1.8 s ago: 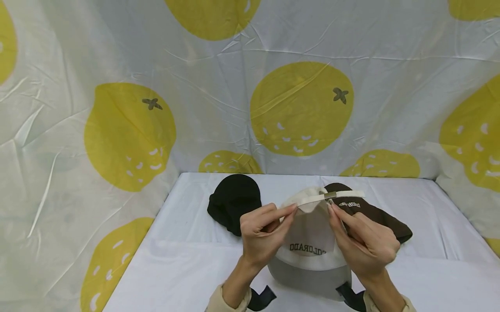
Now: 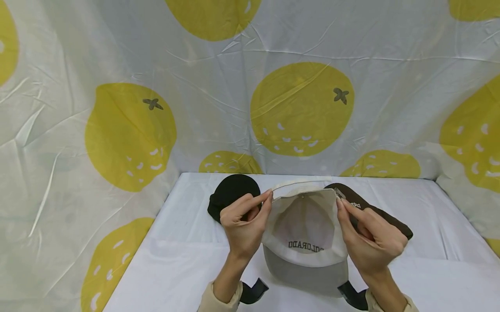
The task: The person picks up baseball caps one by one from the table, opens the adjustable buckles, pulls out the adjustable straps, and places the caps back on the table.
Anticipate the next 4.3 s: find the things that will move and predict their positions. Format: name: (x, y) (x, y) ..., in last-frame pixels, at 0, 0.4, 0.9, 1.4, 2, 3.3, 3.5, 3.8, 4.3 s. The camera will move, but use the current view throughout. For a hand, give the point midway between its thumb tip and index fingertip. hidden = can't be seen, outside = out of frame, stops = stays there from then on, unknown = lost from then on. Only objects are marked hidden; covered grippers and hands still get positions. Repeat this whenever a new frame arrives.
white baseball cap: (305, 237) (306, 236) (308, 235) (317, 232) (310, 237) (309, 248) stops
left hand: (267, 195) (268, 196) (274, 200) (275, 203) (276, 201) (284, 211) (286, 213) (287, 215) (288, 218)
right hand: (338, 202) (335, 206) (335, 208) (344, 201) (340, 218) (361, 269) (361, 273) (361, 275) (360, 280)

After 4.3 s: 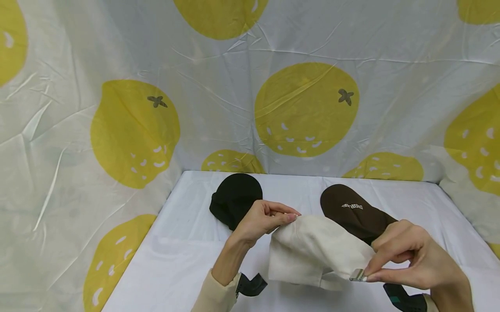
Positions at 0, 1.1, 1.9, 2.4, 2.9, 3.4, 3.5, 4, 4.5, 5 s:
white baseball cap: (315, 251) (305, 249) (304, 243) (304, 234) (302, 202) (298, 193) (298, 198) (295, 205) (294, 209) (294, 209)
left hand: (292, 218) (296, 219) (295, 217) (299, 207) (300, 179) (295, 177) (295, 183) (295, 205) (293, 216) (292, 219)
right hand: (365, 281) (312, 226) (302, 222) (305, 211) (304, 180) (299, 177) (300, 183) (300, 205) (297, 218) (296, 221)

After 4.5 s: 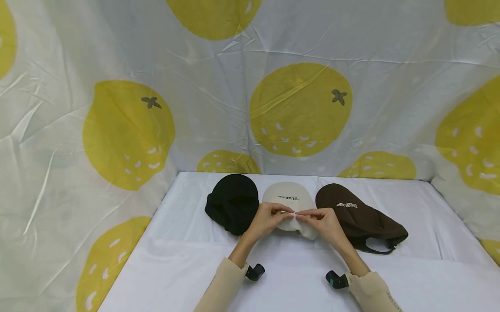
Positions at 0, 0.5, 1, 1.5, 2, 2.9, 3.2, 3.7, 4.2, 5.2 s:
brown baseball cap: (360, 218) (360, 218) (360, 218) (360, 218) (360, 218) (360, 219) (360, 219) (365, 229) (376, 239) (344, 242)
left hand: (289, 215) (287, 218) (295, 218) (313, 216) (335, 218) (354, 228) (354, 229) (354, 224) (358, 217) (318, 211)
right hand: (292, 217) (291, 220) (297, 218) (321, 212) (360, 217) (381, 235) (381, 236) (385, 227) (395, 220) (359, 218)

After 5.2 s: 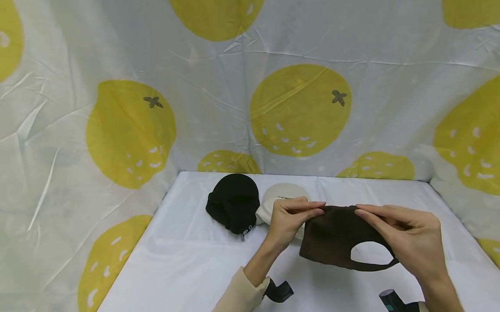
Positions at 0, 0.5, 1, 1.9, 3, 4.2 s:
brown baseball cap: (344, 237) (321, 239) (309, 245) (298, 238) (285, 226) (269, 220)
left hand: (318, 209) (304, 208) (302, 215) (298, 210) (273, 197) (254, 190)
right hand: (358, 216) (332, 215) (312, 218) (304, 213) (306, 212) (312, 227)

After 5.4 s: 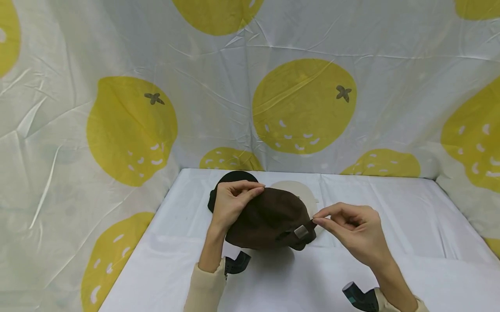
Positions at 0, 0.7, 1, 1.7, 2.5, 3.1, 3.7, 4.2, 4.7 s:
brown baseball cap: (270, 220) (268, 215) (268, 215) (267, 213) (278, 227) (285, 244) (292, 257) stops
left hand: (258, 190) (292, 215) (297, 216) (297, 215) (281, 201) (282, 203) (283, 208) (285, 211) (284, 216)
right hand: (314, 222) (307, 218) (305, 217) (305, 216) (297, 217) (297, 218) (293, 222) stops

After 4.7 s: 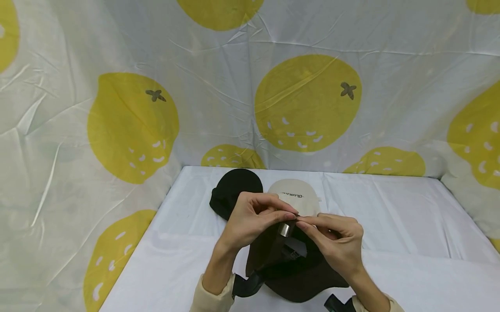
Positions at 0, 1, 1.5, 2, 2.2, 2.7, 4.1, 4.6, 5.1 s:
brown baseball cap: (295, 258) (296, 255) (294, 254) (292, 252) (290, 251) (289, 246) (292, 246) (310, 243) (328, 236)
left hand: (288, 216) (285, 214) (282, 212) (280, 209) (275, 207) (266, 202) (274, 198) (280, 198) (303, 201)
right hand: (295, 225) (298, 222) (299, 221) (300, 220) (301, 219) (303, 217) (303, 216) (319, 208) (345, 199)

